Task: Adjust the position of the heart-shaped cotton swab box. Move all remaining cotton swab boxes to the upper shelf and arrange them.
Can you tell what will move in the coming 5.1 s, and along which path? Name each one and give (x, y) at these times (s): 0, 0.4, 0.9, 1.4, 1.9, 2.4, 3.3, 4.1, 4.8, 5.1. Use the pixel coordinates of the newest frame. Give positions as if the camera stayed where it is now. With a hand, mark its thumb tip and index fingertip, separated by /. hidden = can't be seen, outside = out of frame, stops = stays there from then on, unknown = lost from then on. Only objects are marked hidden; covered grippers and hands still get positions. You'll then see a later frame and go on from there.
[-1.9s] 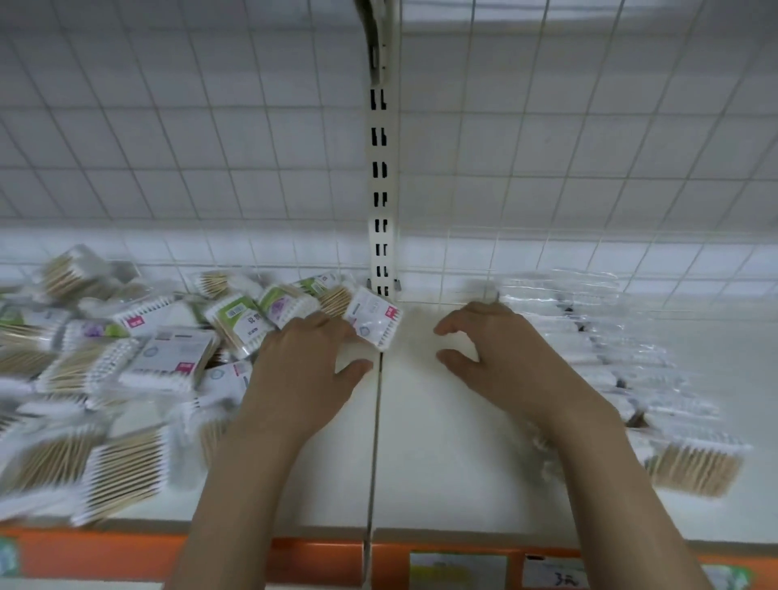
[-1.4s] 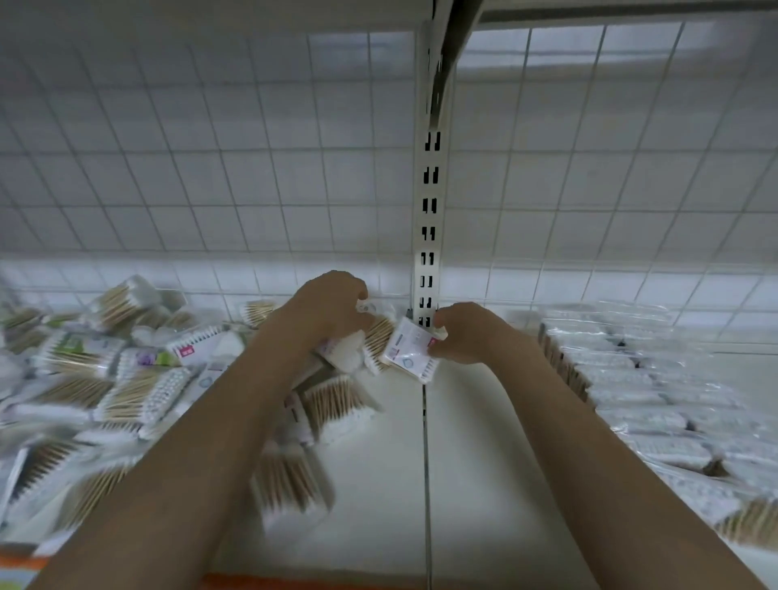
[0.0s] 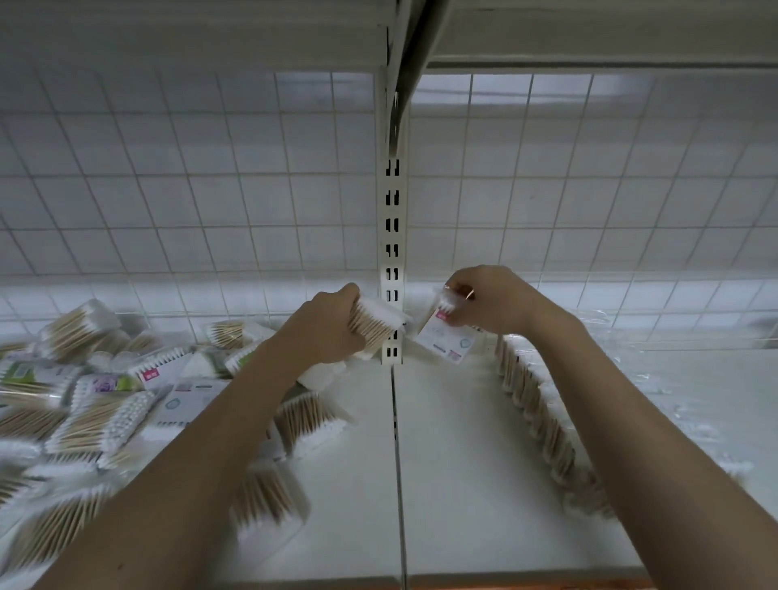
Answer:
flat cotton swab pack with pink-and-white label: (446, 331) (462, 314) (462, 336) (467, 343) (470, 329) hidden hidden hidden hidden hidden
clear flat cotton swab pack: (377, 324) (391, 322) (387, 339) (403, 361) (452, 360) (473, 349) hidden (472, 344) stops
heart-shaped swab box with green label: (243, 358) (243, 358) (243, 358) (243, 358) (243, 358) (243, 358) (243, 358) (265, 369) (281, 361) (340, 366)
heart-shaped swab box with purple flower label: (300, 353) (300, 353) (300, 353) (300, 353) (300, 353) (300, 353) (300, 353) (301, 357) (352, 366) (410, 363)
left hand: (356, 337)/(357, 314) (376, 333)/(373, 309) (368, 344)/(379, 311) (389, 368)/(392, 333) (430, 365)/(439, 338) (453, 357)/(454, 330) (382, 350)/(373, 330) (284, 401)/(258, 348) (276, 374)/(271, 333) (342, 382)/(341, 321)
right hand: (448, 312)/(447, 300) (459, 295)/(456, 282) (455, 316)/(449, 308) (470, 322)/(456, 307) (489, 305)/(484, 291) (533, 307)/(526, 297) (427, 333)/(423, 324) (286, 385)/(303, 333) (344, 391)/(362, 332) (396, 395)/(414, 323)

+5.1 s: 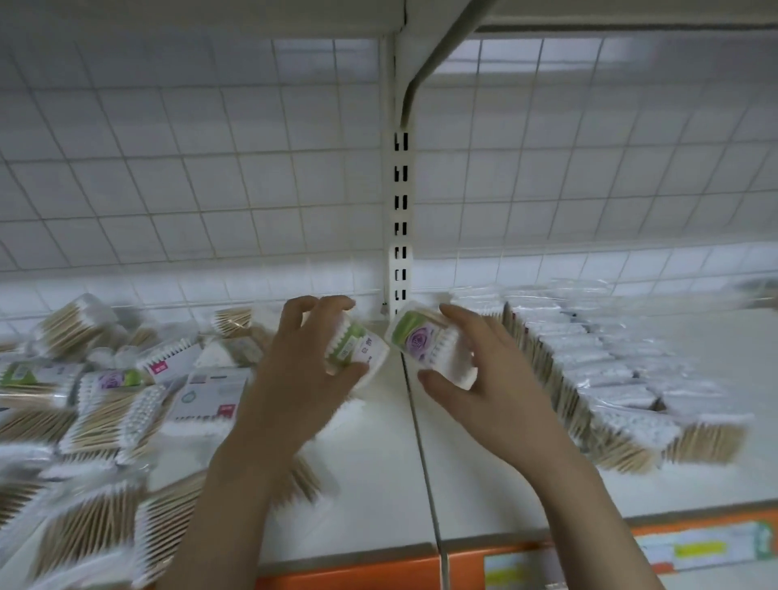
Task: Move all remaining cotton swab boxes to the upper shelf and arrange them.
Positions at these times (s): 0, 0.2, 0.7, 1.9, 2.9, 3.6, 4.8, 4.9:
heart-shaped swab box with green label: (357, 348) (435, 355) (714, 346) outside outside outside (758, 296) (758, 296)
heart-shaped swab box with purple flower label: (430, 341) (517, 328) outside outside outside outside stops
left hand: (362, 363)/(357, 302) (449, 376)/(437, 296) (727, 377)/outside outside outside outside outside outside
right hand: (420, 372)/(433, 300) (506, 365)/(532, 278) outside outside outside outside outside outside

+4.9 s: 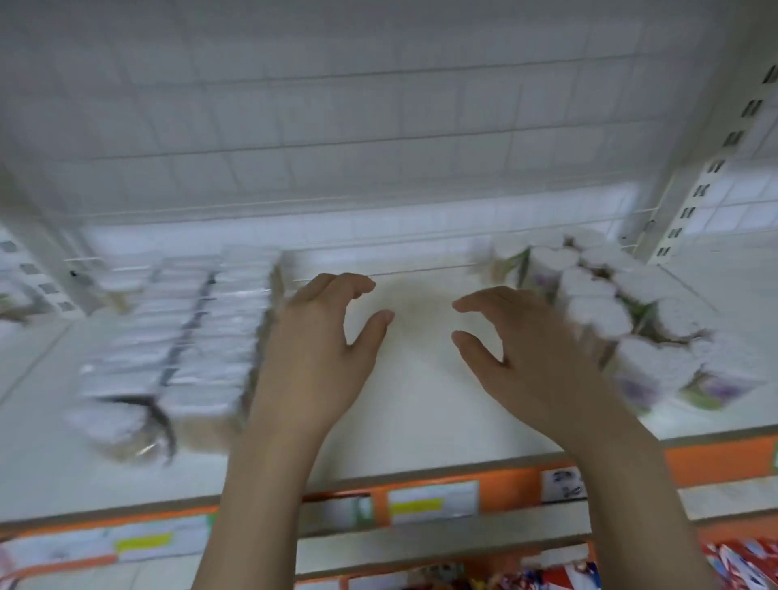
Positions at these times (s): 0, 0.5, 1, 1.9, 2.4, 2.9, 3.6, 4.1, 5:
flat cotton swab pack with pink-and-white label: hidden outside outside outside outside outside outside outside (29, 337)
clear flat cotton swab pack: hidden outside outside outside outside outside outside outside (124, 309)
left hand: (389, 308)/(376, 280) outside outside outside outside outside outside outside (24, 330)/(37, 306)
right hand: (453, 327)/(448, 297) (93, 457)/(98, 420) (30, 440)/(32, 409) outside outside outside outside outside/(5, 329) (129, 286)/(126, 253)

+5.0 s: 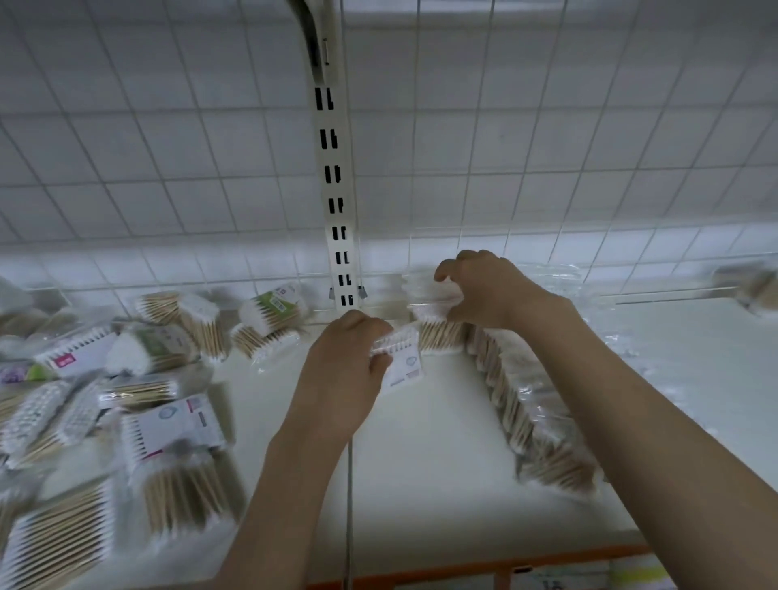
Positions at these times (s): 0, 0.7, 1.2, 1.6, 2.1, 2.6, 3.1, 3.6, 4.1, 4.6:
flat cotton swab pack with pink-and-white label: (396, 356) (443, 341) (432, 338) (432, 338) (432, 338) (432, 338) (432, 338) (432, 338) hidden hidden
clear flat cotton swab pack: (204, 328) (204, 328) (204, 328) (204, 328) (204, 328) (205, 335) (219, 317) (407, 378) (455, 364) (456, 358)
heart-shaped swab box with green label: (275, 309) (275, 309) (275, 309) (275, 309) (267, 310) (268, 315) (308, 286) (509, 324) (590, 318) (585, 310)
left hand: (384, 348)/(389, 324) (435, 321)/(438, 292) (375, 342)/(364, 315) (228, 331)/(222, 305) (190, 326)/(211, 276) (193, 317)/(213, 297) (212, 303)/(224, 267) (400, 366)/(404, 334) (446, 351)/(444, 329) (447, 346)/(434, 296)
right hand: (454, 305)/(433, 271) (494, 309)/(479, 287) (434, 336)/(416, 314) (340, 340)/(324, 317) (262, 327)/(249, 279) (258, 332)/(244, 286) (278, 325)/(298, 258) (472, 371)/(519, 298) (579, 367)/(615, 284) (578, 359)/(623, 277)

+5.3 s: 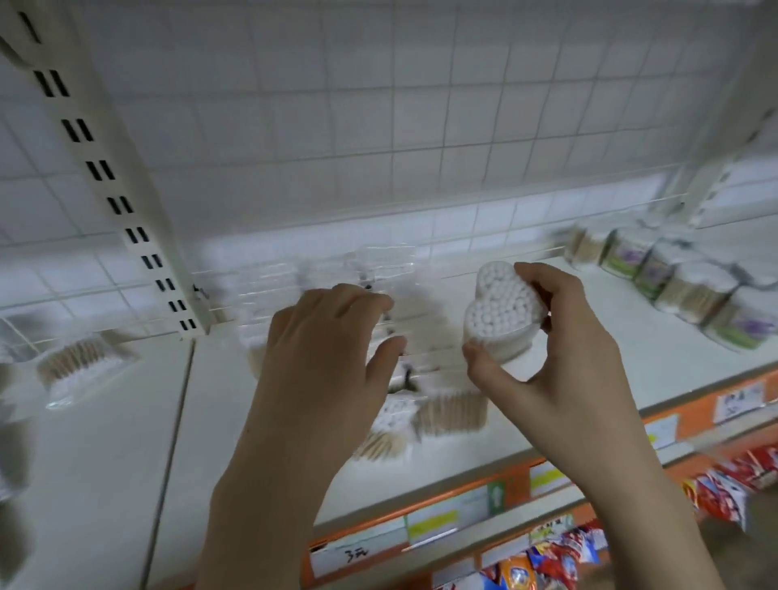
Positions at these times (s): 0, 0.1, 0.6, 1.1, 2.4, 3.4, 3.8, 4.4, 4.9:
heart-shaped swab box with green label: (504, 310) (560, 313) (689, 308) (636, 254) (607, 262) stops
left hand: (399, 334)/(392, 300) (447, 335)/(438, 303) (642, 331)/(612, 309) (619, 305)/(592, 280) (608, 308)/(586, 285) (364, 395)/(347, 358) (190, 466)/(177, 429) (114, 508)/(100, 467) outside
right hand: (462, 348)/(504, 267) (512, 349)/(554, 263) (656, 330)/(668, 270) (624, 261)/(618, 213) (607, 253)/(588, 239) (420, 352)/(410, 292) (280, 423)/(275, 365) (234, 437)/(232, 377) outside

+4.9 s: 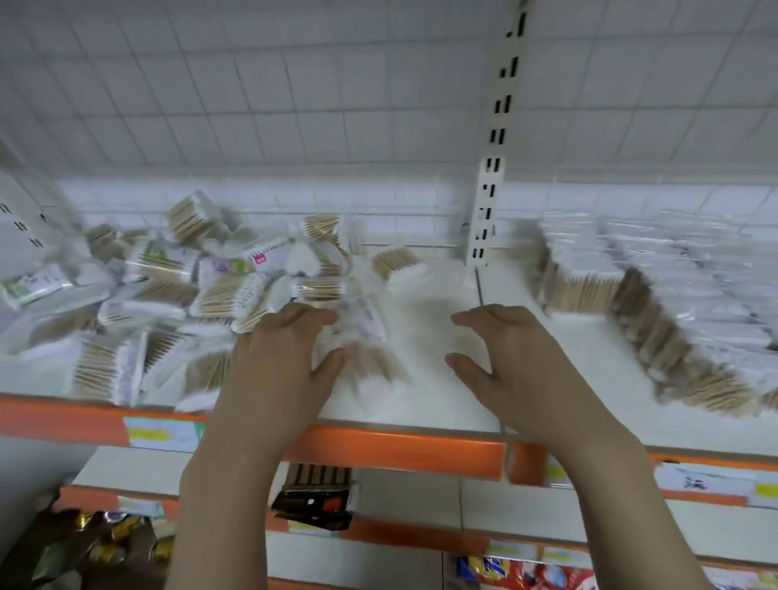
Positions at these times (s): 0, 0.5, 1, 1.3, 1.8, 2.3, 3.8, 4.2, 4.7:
clear flat cotton swab pack: (319, 377) (269, 376) (282, 369) (290, 355) (428, 326) (594, 308) (638, 298) (725, 283) (725, 283)
rounded clear bag of cotton swabs: (372, 369) (365, 361) (377, 357) (420, 351) (571, 333) (722, 283) outside outside outside
left hand: (344, 348)/(337, 315) (297, 369)/(289, 316) (311, 382)/(317, 320) (311, 350)/(329, 323) (422, 334)/(451, 281) (546, 313)/(573, 287) (590, 298)/(591, 252) (694, 281)/(687, 256) outside
right hand: (444, 345)/(444, 298) (329, 350)/(370, 313) (355, 369)/(374, 302) (392, 366)/(416, 288) (539, 358)/(577, 269) (703, 306)/outside outside outside outside

